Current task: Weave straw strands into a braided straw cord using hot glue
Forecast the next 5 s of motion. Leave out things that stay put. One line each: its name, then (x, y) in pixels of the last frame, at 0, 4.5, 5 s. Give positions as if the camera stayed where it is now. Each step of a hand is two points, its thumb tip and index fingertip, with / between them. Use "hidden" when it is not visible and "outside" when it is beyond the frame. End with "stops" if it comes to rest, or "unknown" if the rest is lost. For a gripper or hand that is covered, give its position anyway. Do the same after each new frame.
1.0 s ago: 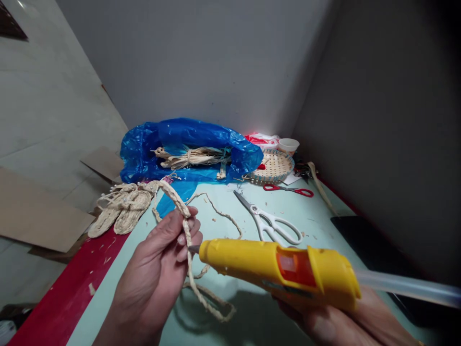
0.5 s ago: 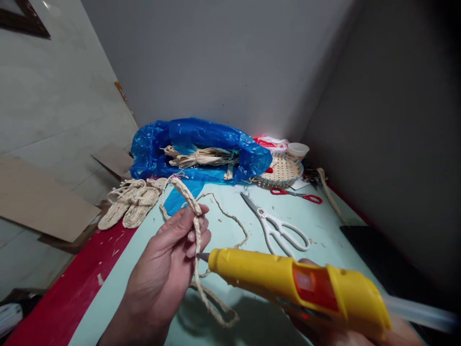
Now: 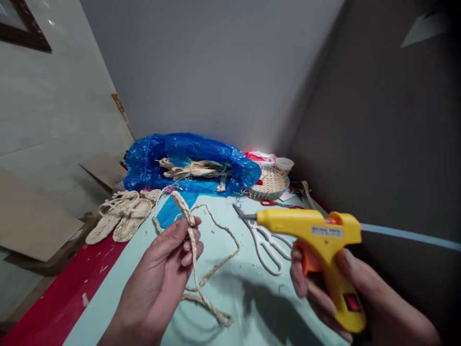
long translucent glue stick: (411, 235) outside outside
right hand: (338, 250)/(297, 265) (327, 315)/(324, 322) (351, 322)/(336, 341)

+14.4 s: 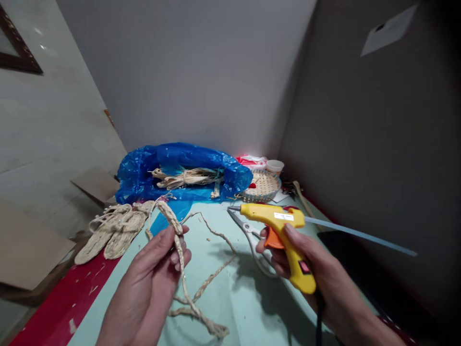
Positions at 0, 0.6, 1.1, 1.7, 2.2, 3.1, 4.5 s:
yellow hot glue gun: (284, 229) (298, 265) (292, 253) stops
braided straw cord: (176, 231) (193, 240) (200, 247) (215, 247) (230, 258) (237, 254) (237, 256)
long translucent glue stick: (359, 235) (385, 259) (371, 301) stops
left hand: (174, 235)/(177, 232) (199, 241)/(196, 249) (205, 243)/(204, 249) (220, 249)/(219, 263) (230, 250)/(229, 252) (239, 268)/(234, 248) (236, 253)/(229, 259)
right hand: (285, 228)/(268, 245) (299, 260)/(319, 294) outside (233, 300)/(247, 313) (233, 280)/(236, 274) (254, 255)/(254, 217) (249, 265)/(235, 250)

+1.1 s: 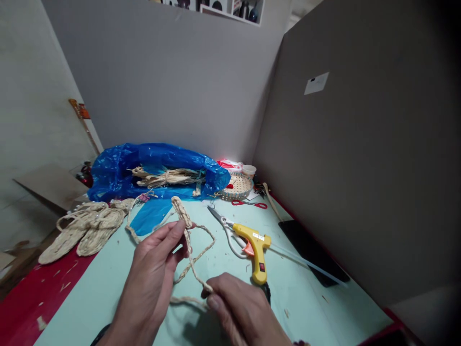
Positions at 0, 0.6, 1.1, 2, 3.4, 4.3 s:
braided straw cord: (186, 226) (198, 227) (209, 237) (215, 233) stops
left hand: (190, 220)/(189, 228) (201, 228)/(200, 240) (210, 231)/(208, 235) (216, 243)/(213, 231) (214, 230)/(209, 238) (213, 233)/(197, 224)
right hand: (208, 299)/(201, 308) (211, 261)/(221, 270) (211, 252)/(213, 249) (227, 231)/(228, 203) (224, 237)/(214, 227) (226, 242)/(218, 224)

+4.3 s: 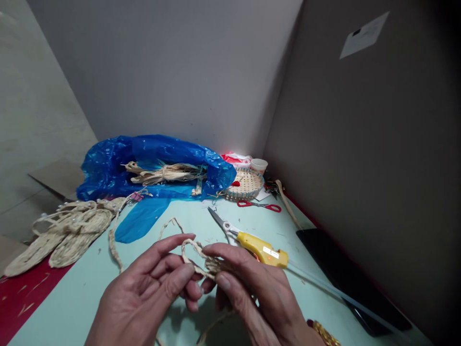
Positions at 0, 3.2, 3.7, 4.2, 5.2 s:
braided straw cord: (204, 262) (208, 269) (210, 279) (205, 281) (208, 272)
right hand: (220, 281)/(208, 252) (208, 289)/(201, 277) (201, 305)/(198, 278) (203, 288)/(201, 317) (211, 287)/(221, 310)

